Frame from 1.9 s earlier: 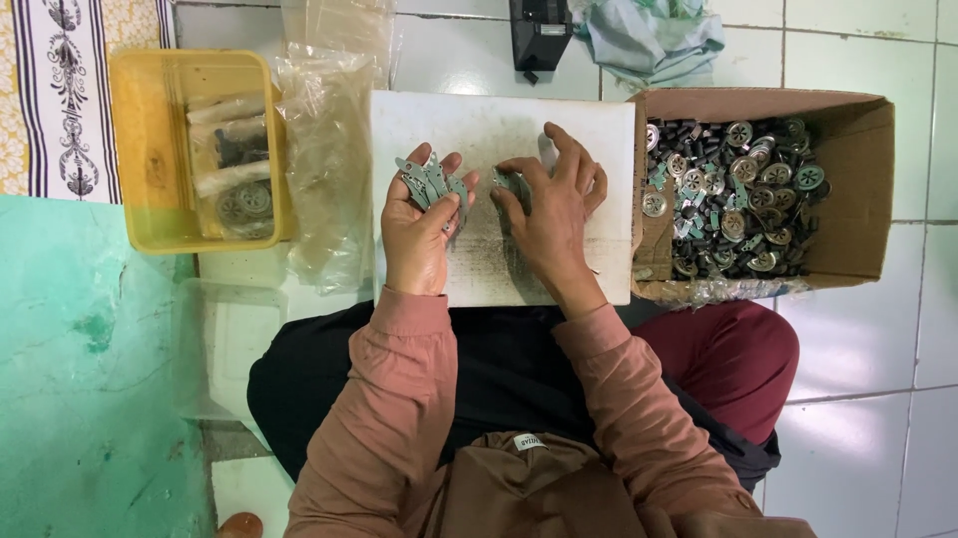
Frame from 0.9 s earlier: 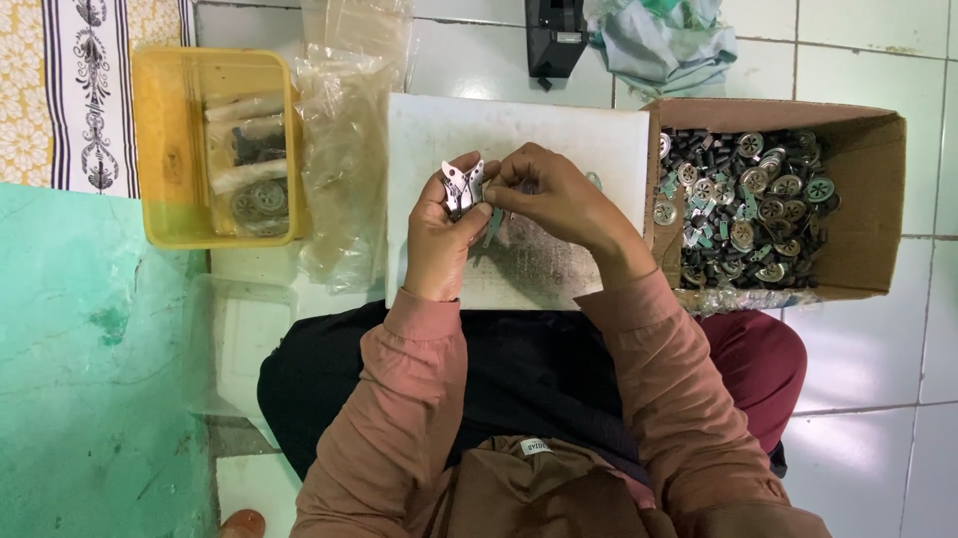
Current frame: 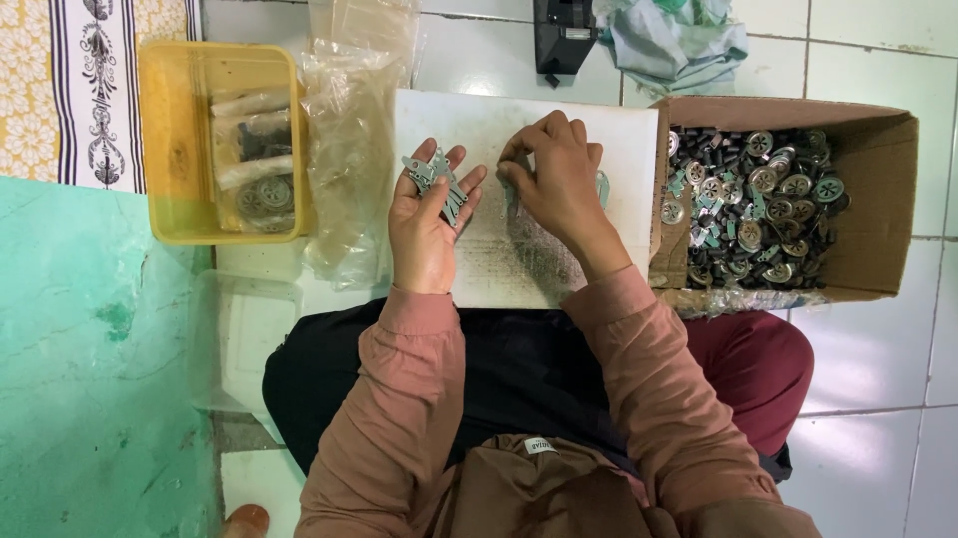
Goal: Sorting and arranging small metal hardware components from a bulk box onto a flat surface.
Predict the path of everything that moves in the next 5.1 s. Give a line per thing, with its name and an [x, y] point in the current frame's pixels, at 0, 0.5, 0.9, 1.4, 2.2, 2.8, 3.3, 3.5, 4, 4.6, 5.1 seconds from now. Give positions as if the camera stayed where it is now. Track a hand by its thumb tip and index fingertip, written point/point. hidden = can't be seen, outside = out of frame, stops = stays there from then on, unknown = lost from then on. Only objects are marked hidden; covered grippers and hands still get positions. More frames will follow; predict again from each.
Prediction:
bunch of flat metal plates: [434, 182] [454, 189] [418, 183] [412, 180] [434, 184] [455, 251] [466, 300] [464, 292] [401, 173] [405, 153] [437, 176]
curved flat metal plate: hidden hidden [503, 157] [473, 186] [492, 189] [459, 138] stops
curved flat metal plate: hidden hidden hidden hidden hidden hidden [496, 289] [511, 280] [538, 167] [447, 137] [441, 134]
left hand: [442, 179]/[430, 145] [470, 190]/[460, 154] [421, 177]/[407, 144] [419, 177]/[402, 142] [447, 185]/[430, 148] [471, 259]/[463, 222] [482, 308]/[489, 272] [479, 291]/[490, 264] [403, 170]/[402, 139] [412, 147]/[408, 127] [456, 180]/[455, 165]
right hand: [504, 163]/[508, 162] [476, 162]/[480, 157] [515, 146]/[512, 141] [479, 171]/[481, 160] [501, 158]/[500, 152] [503, 259]/[507, 255] [523, 288]/[522, 280] [540, 280]/[537, 271] [548, 168]/[552, 153] [450, 113]/[454, 106] [460, 161]/[467, 151]

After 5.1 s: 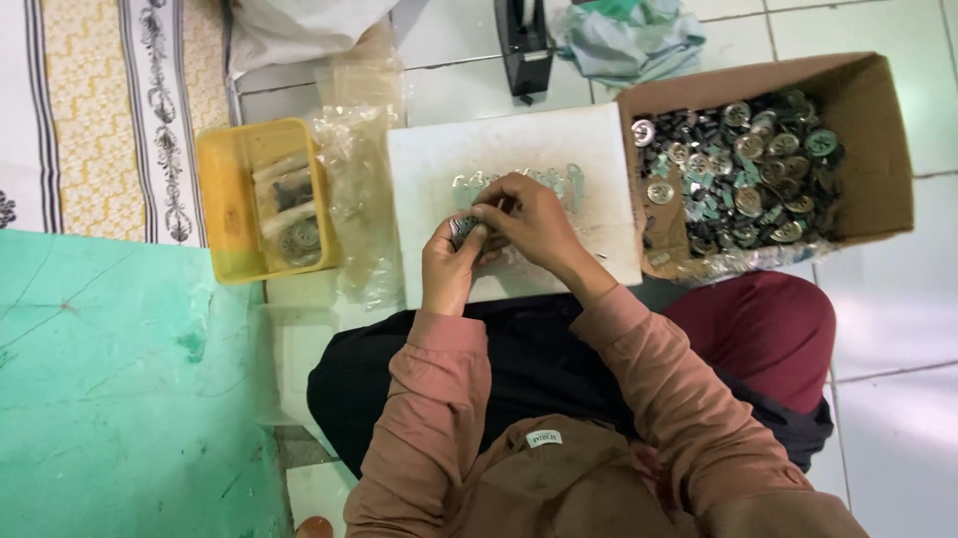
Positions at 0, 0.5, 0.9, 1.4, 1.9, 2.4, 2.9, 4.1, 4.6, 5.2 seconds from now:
bunch of flat metal plates: [464, 229] [485, 238] [488, 241] [488, 240] [488, 236] [494, 241] [481, 240] [491, 244] [472, 237] [485, 247]
curved flat metal plate: hidden hidden hidden hidden hidden [511, 242] [563, 226] hidden hidden hidden
curved flat metal plate: hidden hidden hidden hidden hidden hidden hidden [517, 237] [539, 252] hidden
left hand: [480, 228]/[478, 215] [493, 242]/[492, 213] [497, 244]/[497, 215] [497, 243]/[496, 214] [501, 250]/[499, 211] [508, 255]/[503, 217] [490, 242]/[489, 212] [506, 249]/[502, 225] [483, 239]/[480, 212] [506, 247]/[498, 222]
right hand: [476, 215]/[482, 205] [585, 230]/[592, 213] [580, 225]/[583, 208] [583, 198]/[592, 178] [567, 202]/[570, 185] [518, 254]/[524, 233] [574, 222]/[585, 201] [528, 230]/[531, 226] [540, 241]/[541, 228] [509, 241]/[514, 231]

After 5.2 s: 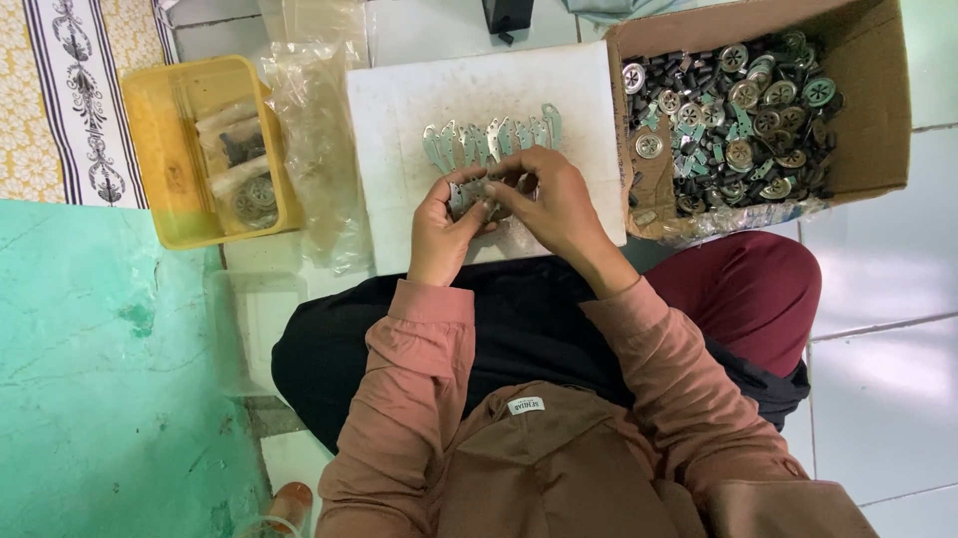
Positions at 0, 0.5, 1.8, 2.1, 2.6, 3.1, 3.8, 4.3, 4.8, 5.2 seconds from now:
bunch of flat metal plates: [467, 197] [439, 184] [426, 191] [433, 185] [423, 187] [401, 187] [403, 176] [394, 188] [383, 188] [399, 180]
curved flat metal plate: [482, 190] [511, 200] hidden hidden hidden hidden hidden hidden hidden hidden
curved flat metal plate: hidden hidden hidden hidden [455, 177] [473, 210] hidden hidden hidden hidden
curved flat metal plate: hidden hidden hidden hidden hidden hidden [427, 179] [448, 152] [453, 197] [454, 197]
left hand: [489, 196]/[481, 171] [451, 182]/[447, 155] [425, 177]/[420, 149] [438, 181]/[432, 150] [428, 172]/[425, 145] [381, 173]/[384, 142] [404, 167]/[400, 144] [388, 173]/[387, 147] [372, 175]/[369, 148] [401, 172]/[390, 153]
right hand: [492, 188]/[498, 178] [509, 185]/[513, 168] [490, 187]/[490, 175] [472, 171]/[476, 164] [464, 184]/[468, 174] [477, 197]/[474, 193] [439, 178]/[444, 170] [453, 135]/[459, 126] [446, 174]/[448, 165] [435, 166]/[436, 163]

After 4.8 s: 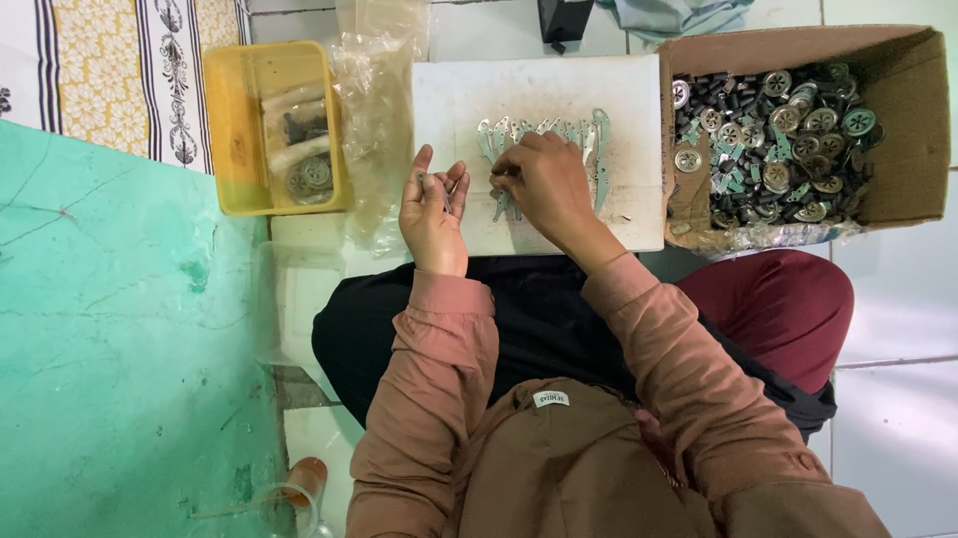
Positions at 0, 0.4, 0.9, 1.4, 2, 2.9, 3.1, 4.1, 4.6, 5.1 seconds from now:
bunch of flat metal plates: [436, 190] [453, 183] [484, 184] hidden hidden hidden hidden hidden hidden hidden
left hand: [428, 176]/[427, 151] [456, 176]/[448, 157] [491, 184]/[483, 159] [493, 200]/[489, 186] [537, 241]/[513, 202] [569, 240]/[567, 215] [567, 238]/[569, 213] [595, 242]/[593, 204] [676, 259]/[685, 218] [696, 247]/[707, 213]
right hand: [497, 183]/[501, 174] [492, 173]/[492, 170] [525, 202]/[528, 185] [516, 223]/[517, 197] [593, 243]/[619, 197] [597, 255]/[616, 196] [602, 260]/[617, 199] [606, 182]/[619, 146] [749, 172]/[768, 144] [722, 207]/[728, 202]

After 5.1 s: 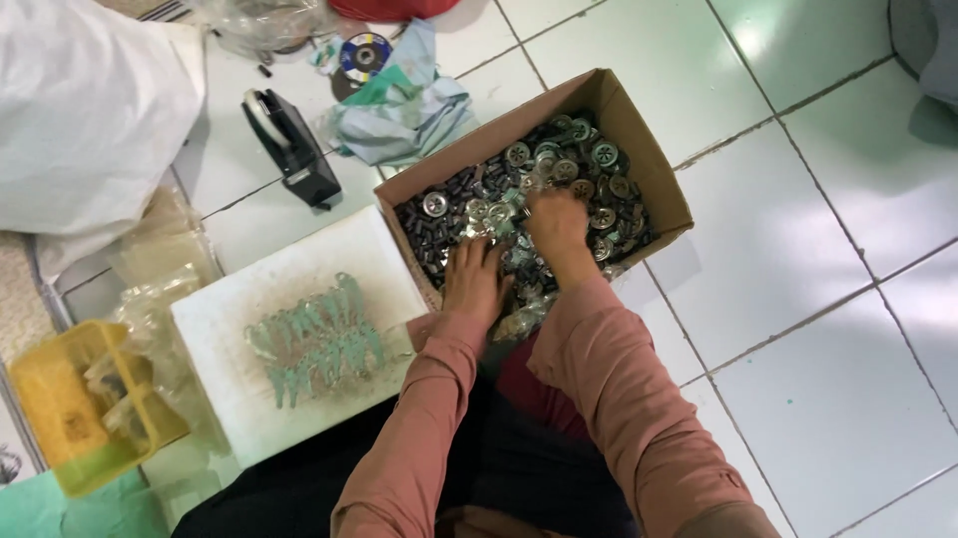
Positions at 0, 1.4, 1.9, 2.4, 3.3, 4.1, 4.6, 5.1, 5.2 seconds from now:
curved flat metal plate: hidden hidden hidden hidden [514, 204] [495, 226] [503, 199] [496, 224] [492, 222]
left hand: [512, 279]/[503, 247] [500, 250]/[501, 230] [479, 240]/[486, 230] [471, 239]/[475, 217] [473, 240]/[476, 216] [493, 243]/[485, 223] [494, 243]/[484, 223] [497, 241]/[490, 224] [492, 237]/[495, 223]
right hand: [533, 222]/[538, 214] [508, 249]/[498, 245] [534, 245]/[538, 208] [562, 218]/[556, 208] [521, 223]/[522, 212] [504, 240]/[497, 223] [514, 224]/[504, 180] [497, 224]/[495, 208] [501, 225]/[497, 210]

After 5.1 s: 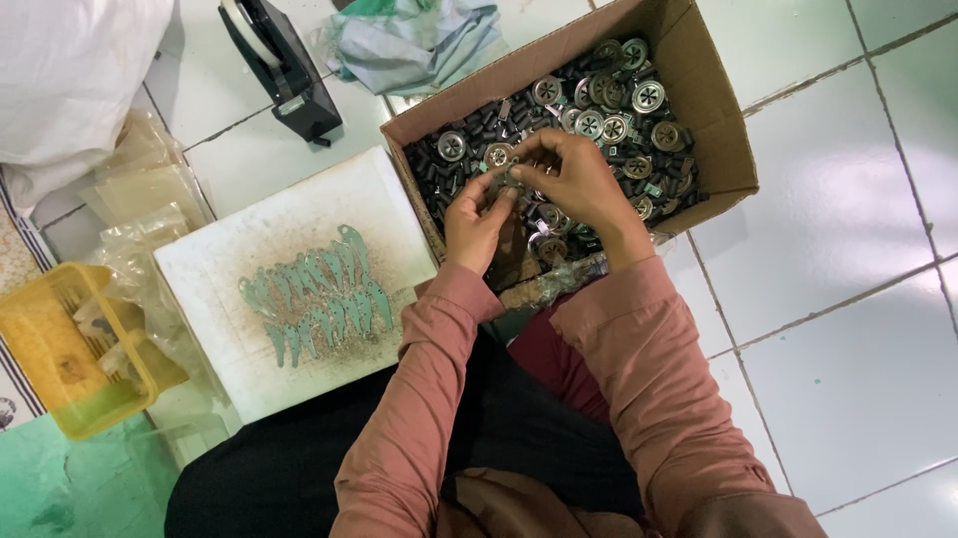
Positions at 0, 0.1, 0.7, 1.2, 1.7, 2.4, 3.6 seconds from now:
small bunch of flat metal plates: [503, 181] [499, 176] [276, 365] [232, 339] [223, 343] [230, 353] [262, 343]
curved flat metal plate: [515, 173] [511, 170] [421, 280] [275, 295] [256, 290] hidden hidden
left hand: [513, 192]/[506, 170] [508, 188]/[512, 170] [281, 361]/[274, 344] [239, 341]/[225, 328] [236, 339]/[218, 327] [246, 341]/[210, 331] [269, 339]/[256, 322]
right hand: [516, 173]/[514, 153] [521, 174]/[517, 155] [405, 269]/[395, 242] [276, 304]/[263, 290] [262, 294]/[251, 281] [236, 327]/[240, 315] [329, 254]/[323, 243]

